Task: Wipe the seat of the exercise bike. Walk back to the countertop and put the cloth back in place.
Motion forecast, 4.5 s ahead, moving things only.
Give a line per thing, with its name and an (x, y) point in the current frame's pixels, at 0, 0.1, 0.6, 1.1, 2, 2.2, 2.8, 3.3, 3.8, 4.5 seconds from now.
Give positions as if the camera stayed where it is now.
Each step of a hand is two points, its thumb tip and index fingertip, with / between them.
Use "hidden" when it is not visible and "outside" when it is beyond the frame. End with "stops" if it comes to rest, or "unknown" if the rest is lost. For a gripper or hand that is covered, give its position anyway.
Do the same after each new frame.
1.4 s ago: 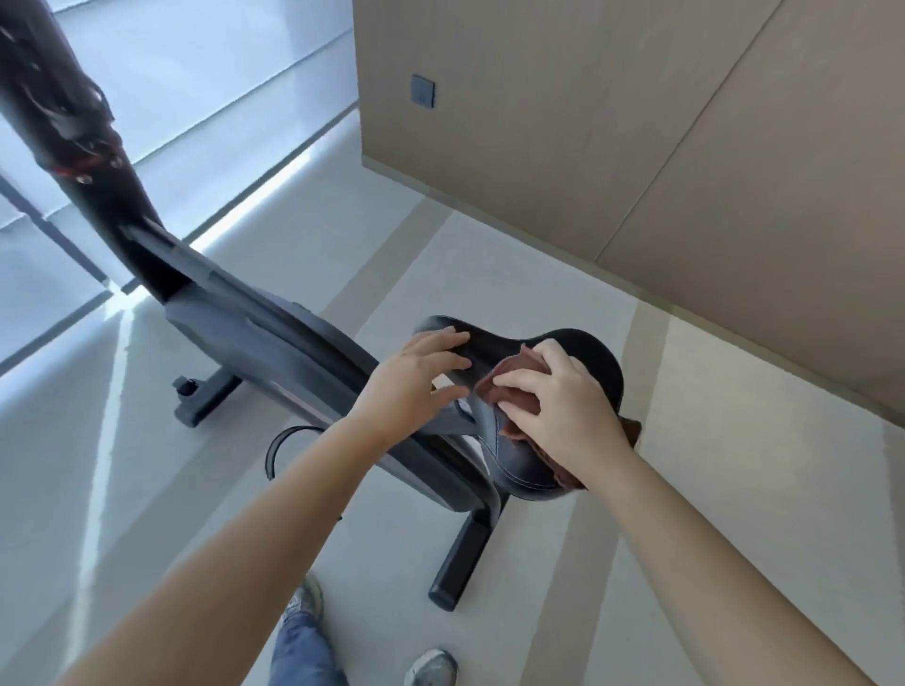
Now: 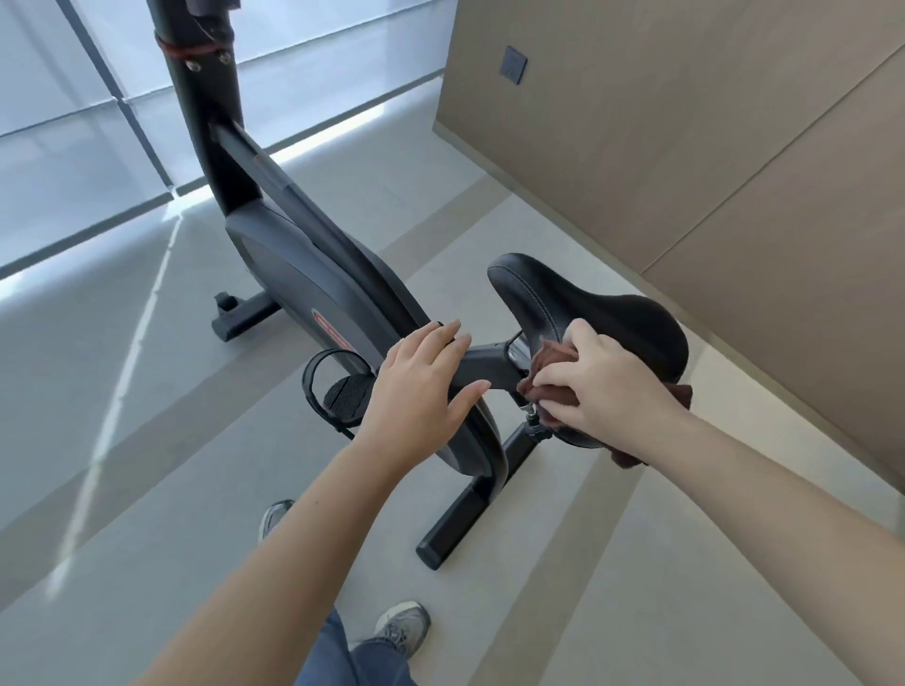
brown cloth: (573, 389) (564, 379) (640, 359) (664, 365) outside outside hidden hidden hidden hidden
left hand: (484, 377)/(467, 329) (496, 376)/(480, 327) (567, 373)/(560, 319) (605, 365)/(615, 300) outside outside unknown
right hand: (536, 397)/(540, 381) (524, 384)/(526, 370) (619, 344)/(625, 324) (651, 342)/(657, 326) outside outside unknown

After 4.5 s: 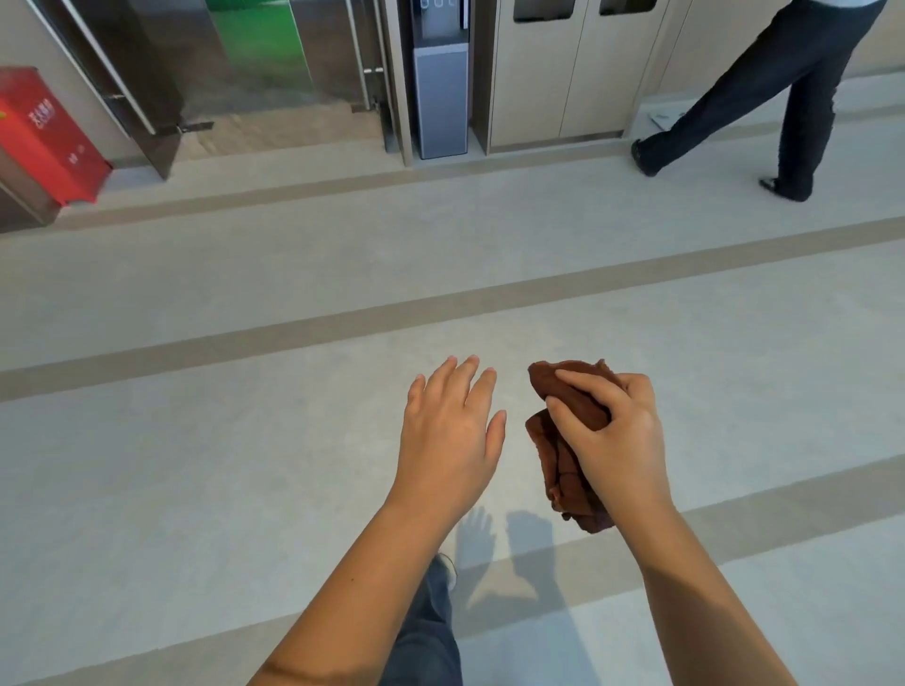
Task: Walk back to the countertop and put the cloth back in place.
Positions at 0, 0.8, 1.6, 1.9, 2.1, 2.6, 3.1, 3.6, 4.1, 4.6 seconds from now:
brown cloth: (573, 441) (481, 107) outside outside outside outside outside outside outside outside
left hand: (502, 406)/(490, 363) (450, 98)/(446, 81) outside outside outside outside outside outside outside outside
right hand: (549, 398)/(552, 371) (473, 88)/(475, 73) outside outside outside outside outside outside outside outside

